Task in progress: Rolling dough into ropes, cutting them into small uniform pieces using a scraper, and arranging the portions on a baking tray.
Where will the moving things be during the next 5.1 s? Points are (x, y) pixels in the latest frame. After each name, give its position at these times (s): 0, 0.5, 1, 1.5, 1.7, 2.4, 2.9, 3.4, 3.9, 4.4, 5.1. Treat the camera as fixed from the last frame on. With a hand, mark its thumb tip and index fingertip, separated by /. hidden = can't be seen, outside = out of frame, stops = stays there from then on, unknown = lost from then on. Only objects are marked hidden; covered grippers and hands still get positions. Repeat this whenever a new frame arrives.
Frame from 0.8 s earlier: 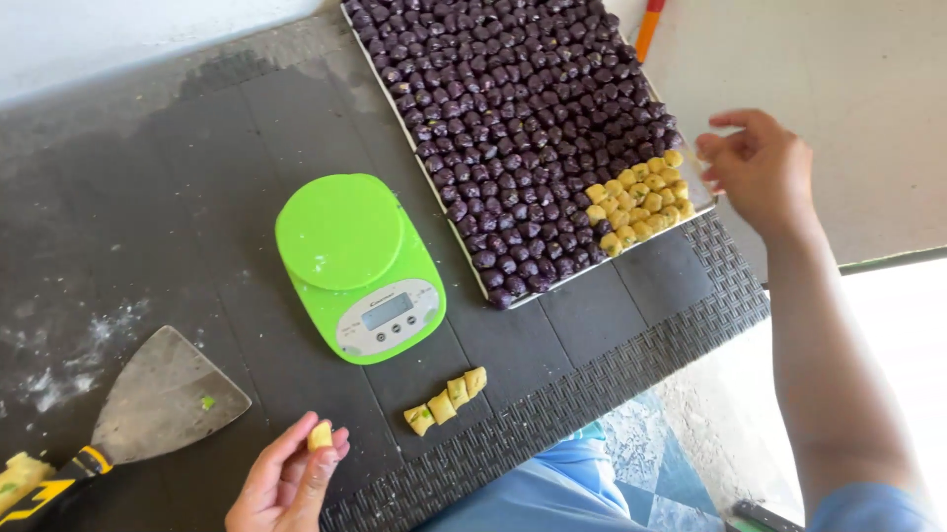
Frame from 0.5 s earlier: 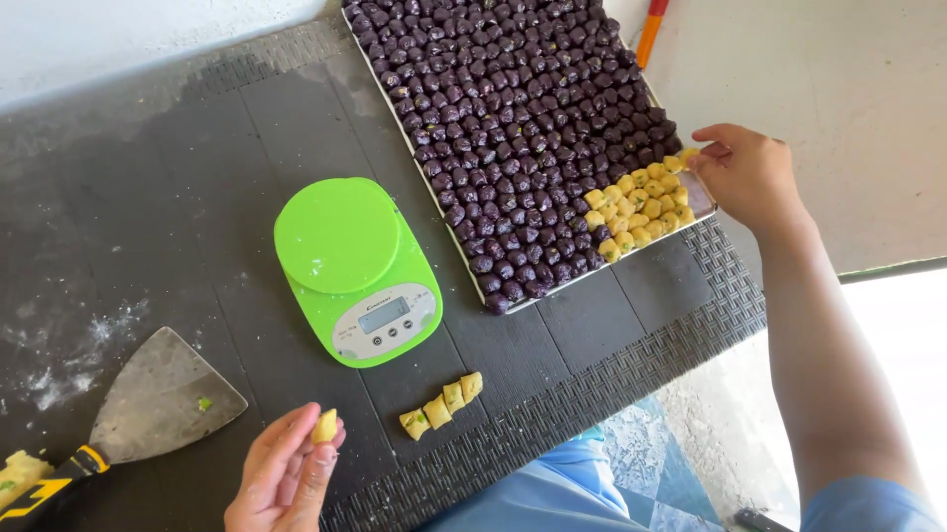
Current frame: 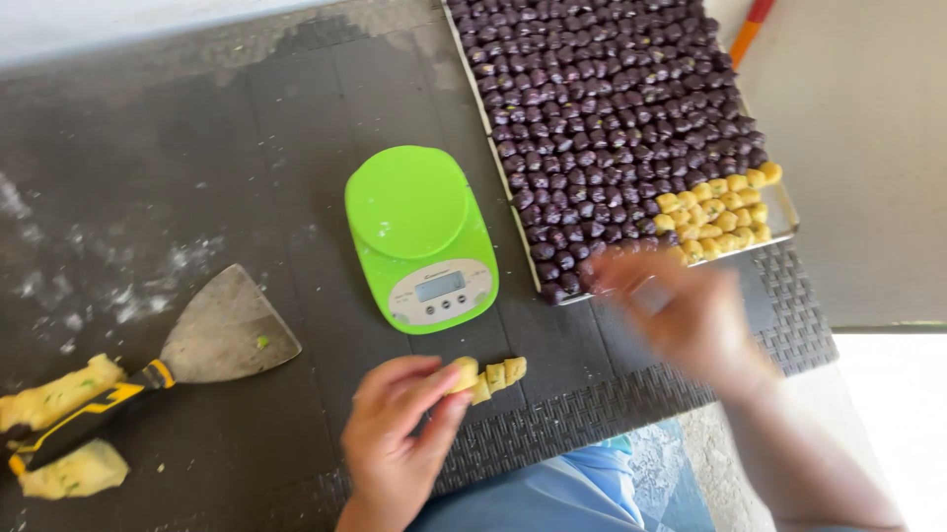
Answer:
yellow dough piece: (463, 374) (473, 380) (441, 276) (413, 186) (413, 186) (413, 186) (413, 186) (413, 186) hidden hidden (828, 192)
yellow dough piece: (454, 397) (454, 397) (454, 397) (427, 390) (420, 386) (392, 373) (384, 394) (378, 412) (369, 410) (365, 398) (400, 187)
small scrap of yellow dough: hidden hidden hidden hidden hidden hidden (439, 380) (412, 212) hidden hidden hidden
left hand: (463, 394)/(454, 374) (461, 400)/(456, 394) (427, 407)/(435, 378) (429, 406)/(418, 386) (427, 412)/(416, 381) (377, 385)/(378, 373) (435, 405)/(426, 396) (365, 415)/(378, 394) (376, 423)/(379, 399) (363, 419)/(368, 387) (501, 425)/(494, 373)
right hand: (624, 291)/(602, 259) (469, 399)/(455, 379) (431, 198)/(459, 231) (443, 394)/(430, 363) (436, 407)/(430, 394) (451, 400)/(444, 373) (445, 363)/(442, 366) (478, 182)/(451, 171) (422, 218)/(408, 200) (458, 264)/(446, 262) (811, 203)/(814, 168)

